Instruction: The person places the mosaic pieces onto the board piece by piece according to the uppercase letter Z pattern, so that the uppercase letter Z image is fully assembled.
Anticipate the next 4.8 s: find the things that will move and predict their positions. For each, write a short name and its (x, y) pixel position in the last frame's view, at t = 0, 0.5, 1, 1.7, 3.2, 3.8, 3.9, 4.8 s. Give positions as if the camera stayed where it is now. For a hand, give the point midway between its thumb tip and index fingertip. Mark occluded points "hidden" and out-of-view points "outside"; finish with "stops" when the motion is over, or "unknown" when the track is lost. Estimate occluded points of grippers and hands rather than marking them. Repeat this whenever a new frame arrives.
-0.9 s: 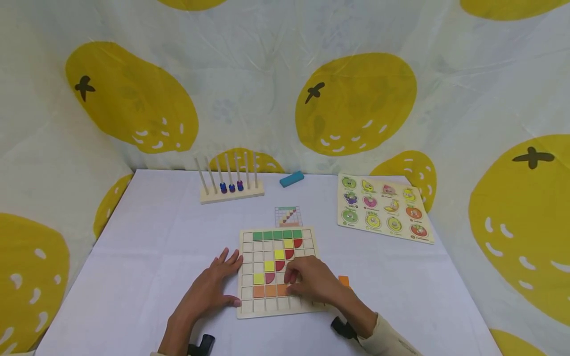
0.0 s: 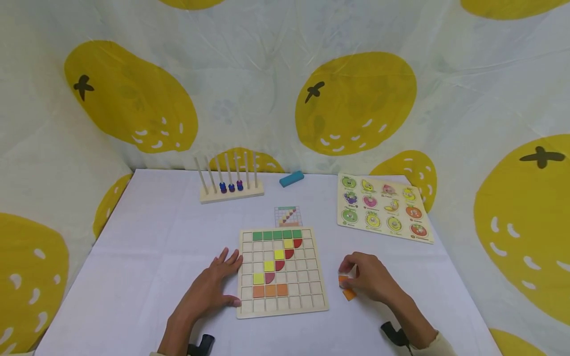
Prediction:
orange square mosaic tile: (344, 281) (340, 280) (317, 275) (293, 281) (293, 289) stops
orange square mosaic tile: (349, 294) (349, 294) (349, 294) hidden hidden (343, 287) (342, 287) (305, 283)
right hand: (347, 281) (347, 281) (324, 275) (297, 282) (349, 290) (348, 290) (347, 289) (310, 283)

